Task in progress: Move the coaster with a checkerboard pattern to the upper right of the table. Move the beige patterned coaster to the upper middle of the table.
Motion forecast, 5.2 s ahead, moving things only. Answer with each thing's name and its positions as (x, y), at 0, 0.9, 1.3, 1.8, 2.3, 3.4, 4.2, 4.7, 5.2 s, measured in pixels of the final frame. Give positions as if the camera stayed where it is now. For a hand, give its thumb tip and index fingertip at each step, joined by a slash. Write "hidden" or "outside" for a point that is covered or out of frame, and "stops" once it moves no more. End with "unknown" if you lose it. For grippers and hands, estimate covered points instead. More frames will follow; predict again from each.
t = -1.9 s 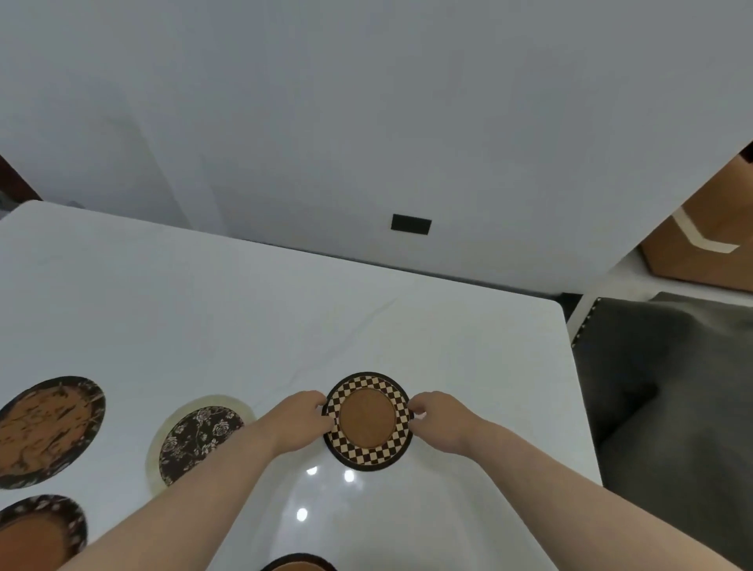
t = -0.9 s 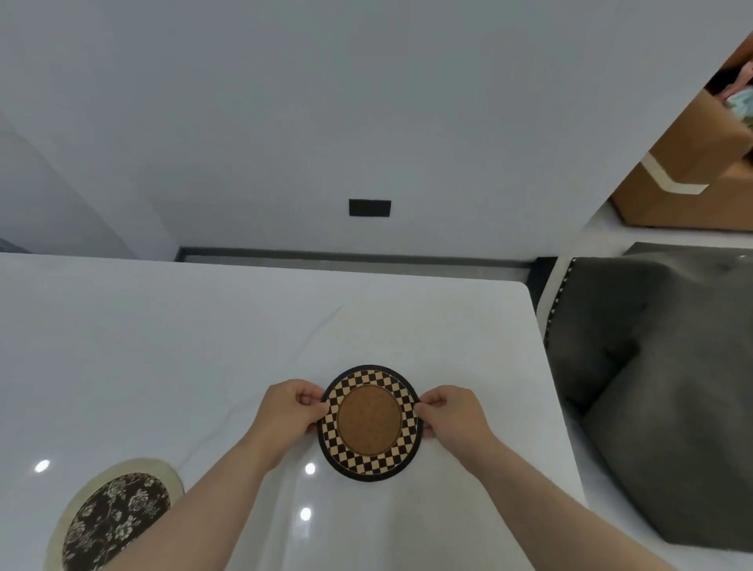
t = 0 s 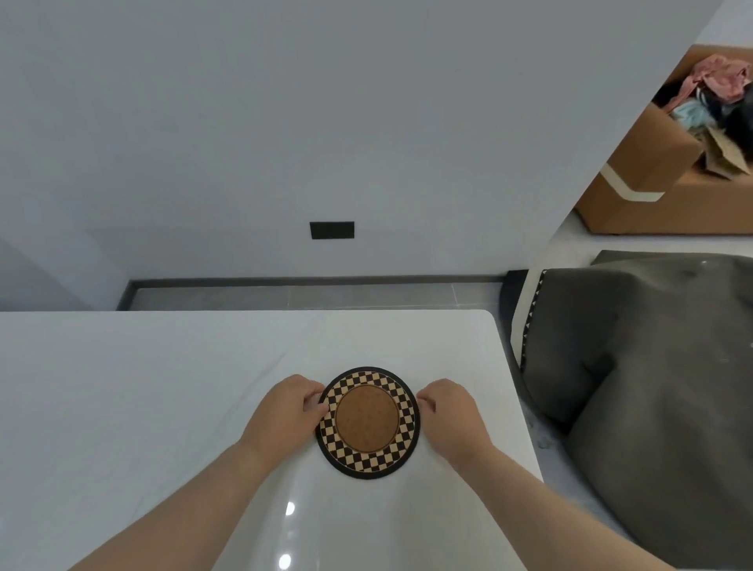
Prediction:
checkerboard-rimmed coaster: (367, 421) (366, 416) (365, 414) (365, 406) stops
left hand: (329, 403)/(333, 392) (334, 448)/(318, 381) (323, 433)/(314, 385) (326, 438)/(322, 387) (326, 436)/(313, 383) (246, 478)/(253, 451) outside outside unknown
right hand: (423, 399)/(416, 408) (397, 450)/(415, 386) (399, 444)/(413, 384) (407, 432)/(420, 383) (403, 438)/(416, 386) (408, 460)/(404, 443) outside outside unknown

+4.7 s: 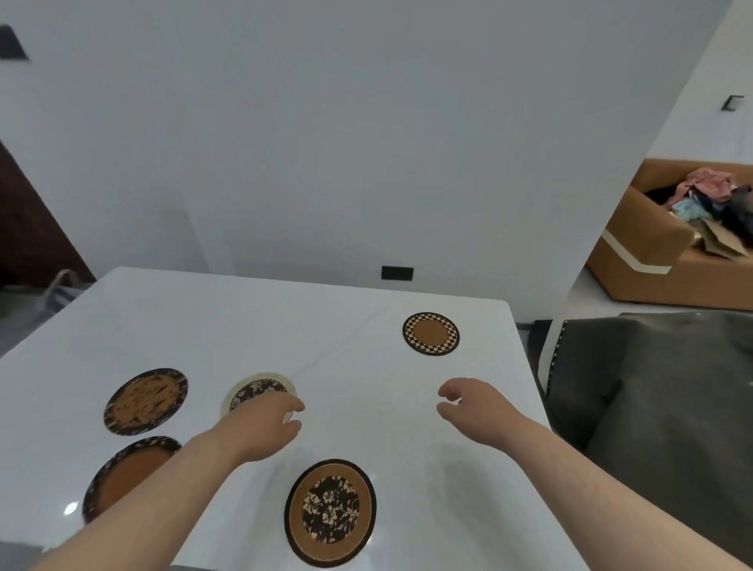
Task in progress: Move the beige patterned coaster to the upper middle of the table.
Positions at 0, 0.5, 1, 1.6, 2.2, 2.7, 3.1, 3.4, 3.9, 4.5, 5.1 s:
beige-rimmed floral coaster: (259, 397) (259, 397) (259, 397) (259, 397) (253, 403) (259, 405) (268, 364) (281, 335) (282, 318) stops
left hand: (300, 416)/(306, 399) (223, 456)/(237, 430) (191, 419)/(203, 399) (211, 398)/(217, 392) (209, 401)/(208, 389) (226, 398)/(233, 390) (237, 355)/(238, 350) (255, 324)/(254, 319) (257, 312)/(256, 309) (260, 313)/(257, 301) (259, 325)/(258, 300)
right hand: (441, 400)/(438, 388) (406, 429)/(401, 409) (338, 400)/(339, 385) (289, 389)/(300, 383) (288, 399)/(289, 395) (292, 399)/(292, 391) (302, 365)/(302, 358) (310, 337)/(310, 334) (308, 317)/(310, 312) (301, 316)/(309, 312) (285, 328)/(309, 303)

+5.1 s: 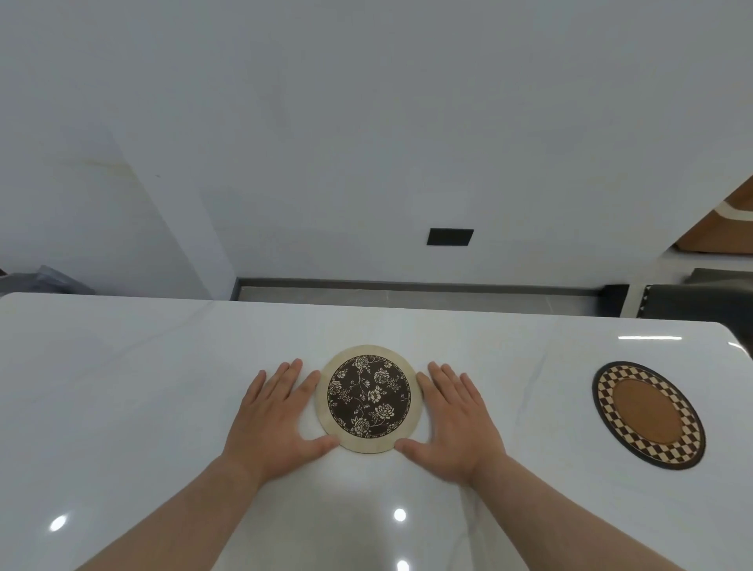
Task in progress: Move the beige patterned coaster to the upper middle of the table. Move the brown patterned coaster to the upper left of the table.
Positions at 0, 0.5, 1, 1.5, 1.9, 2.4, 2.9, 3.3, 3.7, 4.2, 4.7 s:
left hand: (339, 434)/(318, 364) (337, 433)/(319, 365) (339, 437)/(319, 369) (340, 441)/(319, 373) (320, 422)/(314, 382) (304, 408)/(308, 377) (262, 481)/(277, 425) outside outside unknown
right hand: (395, 438)/(419, 366) (397, 437)/(418, 367) (397, 440)/(417, 369) (398, 438)/(417, 369) (417, 417)/(416, 371) (432, 405)/(416, 373) (449, 472)/(425, 422) outside outside unknown

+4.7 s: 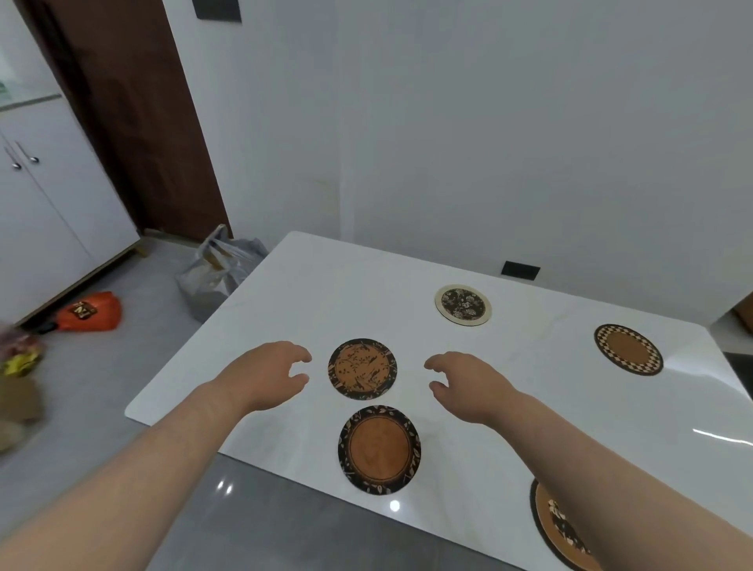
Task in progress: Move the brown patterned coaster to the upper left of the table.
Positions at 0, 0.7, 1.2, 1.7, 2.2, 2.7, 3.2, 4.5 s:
brown branch-patterned coaster: (362, 369) (362, 369) (362, 369) (362, 373) (361, 370) (358, 357) (340, 316) (329, 280)
left hand: (307, 370)/(312, 351) (281, 369)/(288, 354) (306, 353)/(309, 344) (334, 357)/(325, 360) (333, 359)/(335, 346) (329, 337)/(334, 329) (314, 296)/(315, 290) (309, 283)/(308, 260)
right hand: (433, 378)/(427, 358) (400, 385)/(401, 367) (398, 366)/(400, 354) (390, 359)/(394, 367) (391, 361)/(392, 355) (386, 344)/(386, 345) (369, 306)/(366, 305) (335, 287)/(358, 269)

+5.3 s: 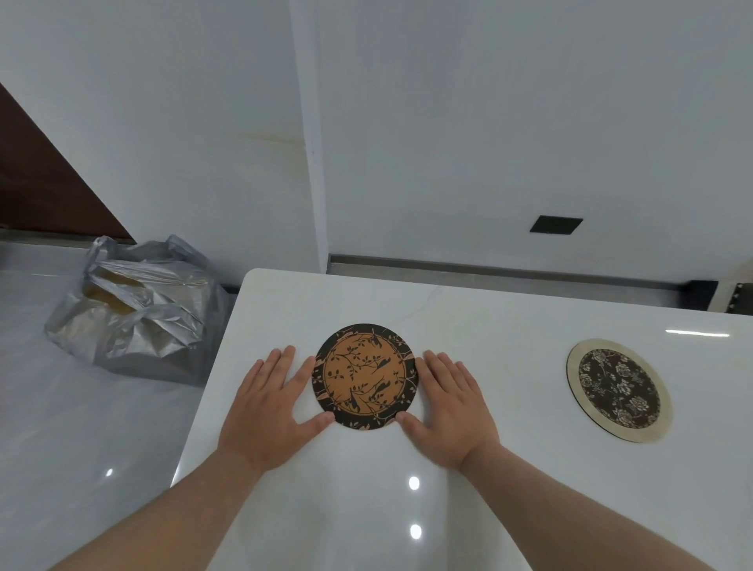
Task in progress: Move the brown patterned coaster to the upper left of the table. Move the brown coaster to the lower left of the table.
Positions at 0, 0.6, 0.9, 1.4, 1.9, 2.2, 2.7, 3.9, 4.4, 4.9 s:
left hand: (330, 408)/(310, 351) (331, 407)/(314, 353) (313, 395)/(309, 371) (346, 429)/(351, 417) outside/(459, 547) outside outside outside outside outside
right hand: (400, 407)/(420, 351) (399, 405)/(415, 353) (431, 405)/(430, 379) (497, 453)/(488, 408) outside outside outside outside outside outside

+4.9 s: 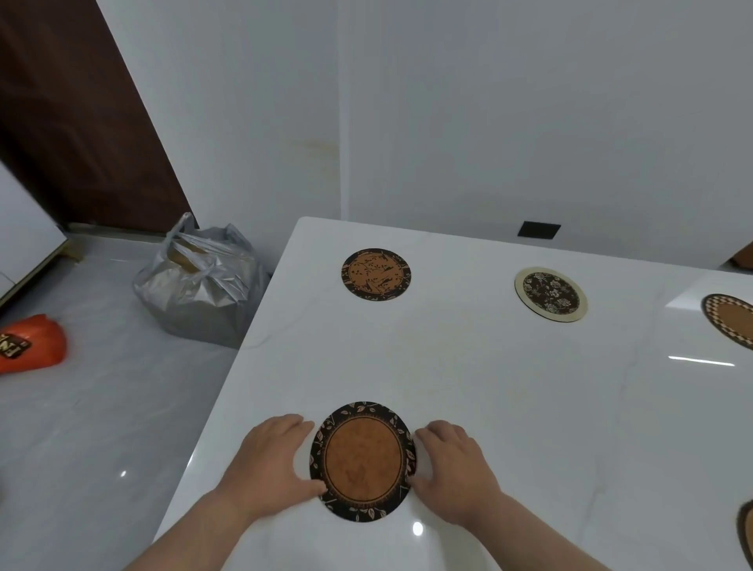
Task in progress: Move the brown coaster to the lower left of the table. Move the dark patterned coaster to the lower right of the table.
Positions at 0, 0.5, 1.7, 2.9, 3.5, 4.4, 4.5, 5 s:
left hand: (328, 480)/(313, 416) (329, 506)/(319, 415) (328, 501)/(317, 411) (320, 478)/(317, 409) (456, 440)/(447, 389) outside outside outside
right hand: (412, 470)/(416, 443) (403, 494)/(410, 425) (398, 491)/(406, 426) (414, 476)/(419, 430) (619, 490)/(602, 449) outside outside outside

